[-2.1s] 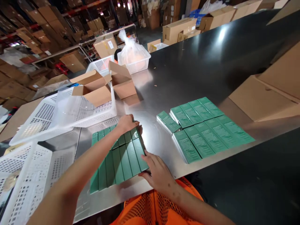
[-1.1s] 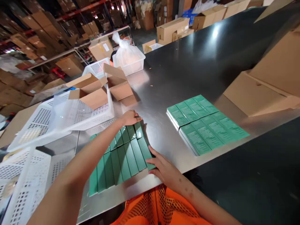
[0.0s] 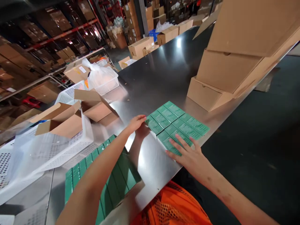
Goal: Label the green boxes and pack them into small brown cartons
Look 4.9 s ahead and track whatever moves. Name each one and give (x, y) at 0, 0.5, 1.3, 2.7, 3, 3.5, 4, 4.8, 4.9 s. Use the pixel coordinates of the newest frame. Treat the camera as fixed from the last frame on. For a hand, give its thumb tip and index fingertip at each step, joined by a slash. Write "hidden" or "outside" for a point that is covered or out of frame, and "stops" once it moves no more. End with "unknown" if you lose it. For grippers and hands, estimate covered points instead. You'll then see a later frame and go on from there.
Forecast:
stack of green boxes: (154, 125) (121, 144) stops
stack of green boxes: (169, 144) (133, 165) (135, 168) stops
stack of green boxes: (161, 119) (161, 119) (162, 120) (125, 134) (128, 136) (128, 139) (126, 145) stops
stack of green boxes: (178, 135) (178, 135) (176, 136) (141, 160) (141, 159) (140, 159) (138, 164) stops
stack of green boxes: (167, 114) (167, 114) (167, 114) (167, 114) (167, 114) (167, 114) (167, 114) (156, 122) (152, 126)
stack of green boxes: (187, 130) (187, 130) (187, 130) (187, 130) (187, 130) (187, 130) (187, 130) (175, 140) (169, 144)
left hand: (144, 118)/(145, 117) (126, 131)/(121, 136) (152, 113)/(152, 114) (121, 129)/(127, 125) (124, 130)/(129, 126) (125, 128)/(125, 131) stops
right hand: (181, 154)/(166, 152) (145, 176)/(134, 168) (188, 146)/(173, 144) (146, 168)/(142, 158) (142, 164)/(140, 154) (133, 145)/(131, 139) (145, 147)/(148, 128) (160, 132)/(160, 125) (157, 135)/(156, 129)

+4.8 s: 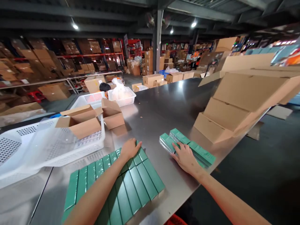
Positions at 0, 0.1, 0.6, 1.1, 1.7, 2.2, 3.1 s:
stack of green boxes: (167, 142) (163, 145) (162, 146) (149, 145) (144, 150) stops
stack of green boxes: (187, 162) (182, 165) (177, 164) (159, 168) (153, 170) stops
stack of green boxes: (180, 136) (180, 136) (180, 136) (180, 136) (180, 136) (180, 137) (151, 145)
stack of green boxes: (202, 153) (202, 153) (202, 153) (202, 153) (202, 153) (200, 153) (168, 168)
left hand: (140, 142)/(136, 145) (140, 142)/(137, 145) (140, 142)/(136, 144) (140, 141)/(138, 137) (142, 145)/(142, 139) stops
right hand: (172, 152)/(171, 145) (169, 155)/(168, 149) (165, 158)/(173, 145) (153, 151)/(155, 155) (150, 151)/(149, 148) (180, 145)/(187, 137) (153, 148)/(150, 143)

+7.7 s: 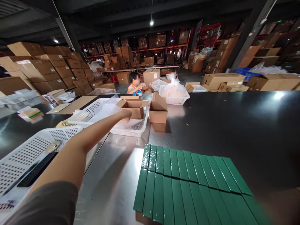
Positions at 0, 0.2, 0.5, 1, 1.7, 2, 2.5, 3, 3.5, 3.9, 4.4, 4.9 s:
sheet of QR code stickers: hidden hidden hidden (127, 191) (116, 204) (116, 198) (111, 203) (113, 200) (115, 202) (116, 202) (110, 201) (118, 212)
QR code sticker: hidden hidden hidden hidden hidden hidden hidden hidden hidden (132, 189) (146, 182) (142, 181)

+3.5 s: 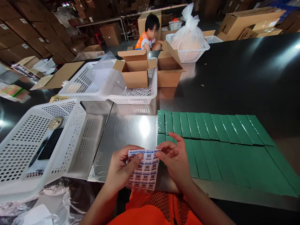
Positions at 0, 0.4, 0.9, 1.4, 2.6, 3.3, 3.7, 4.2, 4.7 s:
sheet of QR code stickers: (143, 169) (144, 168) (136, 166) (145, 172) (147, 170) (150, 172) (154, 171) (157, 174) (159, 176)
QR code sticker: hidden (157, 154) (168, 147) (160, 145) stops
left hand: (141, 154)/(143, 152) (141, 153)/(142, 154) (133, 152)/(131, 153) (143, 164)/(143, 167) (145, 159)/(147, 165) (146, 161)/(147, 168) (150, 162)/(150, 169) (149, 159)/(148, 171) (153, 162)/(151, 173)
right hand: (156, 151)/(168, 135) (157, 150)/(158, 137) (170, 144)/(171, 144) (160, 142)/(168, 129) (160, 166)/(156, 170) (170, 144)/(177, 134) (158, 163)/(159, 152) (181, 147)/(181, 144) (179, 147)/(186, 137)

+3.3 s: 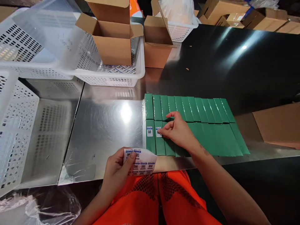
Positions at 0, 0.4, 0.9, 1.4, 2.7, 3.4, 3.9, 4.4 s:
sheet of QR code stickers: (141, 162) (146, 160) (149, 162) (151, 163) (169, 164) (158, 160) (165, 156) (181, 162)
QR code sticker: hidden hidden hidden hidden (187, 155) (175, 134) stops
left hand: (136, 151)/(137, 157) (141, 152)/(140, 158) (140, 149)/(138, 160) (144, 151)/(142, 162) (155, 153)/(151, 164) (145, 152)/(143, 162) (154, 145)/(145, 129) (165, 149)/(156, 165)
right hand: (159, 129)/(166, 118) (150, 152)/(151, 141) (173, 132)/(173, 129) (168, 131)/(174, 120) (193, 151)/(194, 155) (176, 132)/(184, 124) (175, 157)/(173, 146) (201, 152)/(201, 154)

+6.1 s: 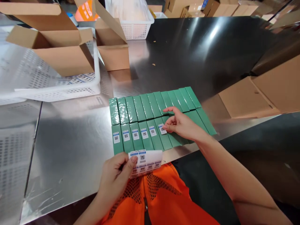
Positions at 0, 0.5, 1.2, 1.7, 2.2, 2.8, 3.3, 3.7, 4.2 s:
sheet of QR code stickers: (146, 162) (147, 162) (150, 160) (150, 159) (169, 163) (164, 161) (164, 156) (172, 155) (169, 155)
QR code sticker: hidden hidden hidden hidden hidden hidden (176, 148) (202, 126) (184, 125)
left hand: (135, 156)/(130, 172) (136, 154)/(132, 169) (138, 154)/(134, 168) (140, 153)/(134, 168) (162, 165)/(150, 177) (153, 162)/(150, 173) (153, 153)/(148, 141) (166, 145)/(161, 152) (162, 146)/(159, 153)
right hand: (163, 126)/(163, 113) (157, 133)/(156, 127) (170, 125)/(174, 113) (164, 136)/(165, 123) (183, 132)/(185, 133) (176, 123)/(179, 112) (175, 150)/(173, 141) (205, 126)/(204, 126) (183, 123)/(186, 111)

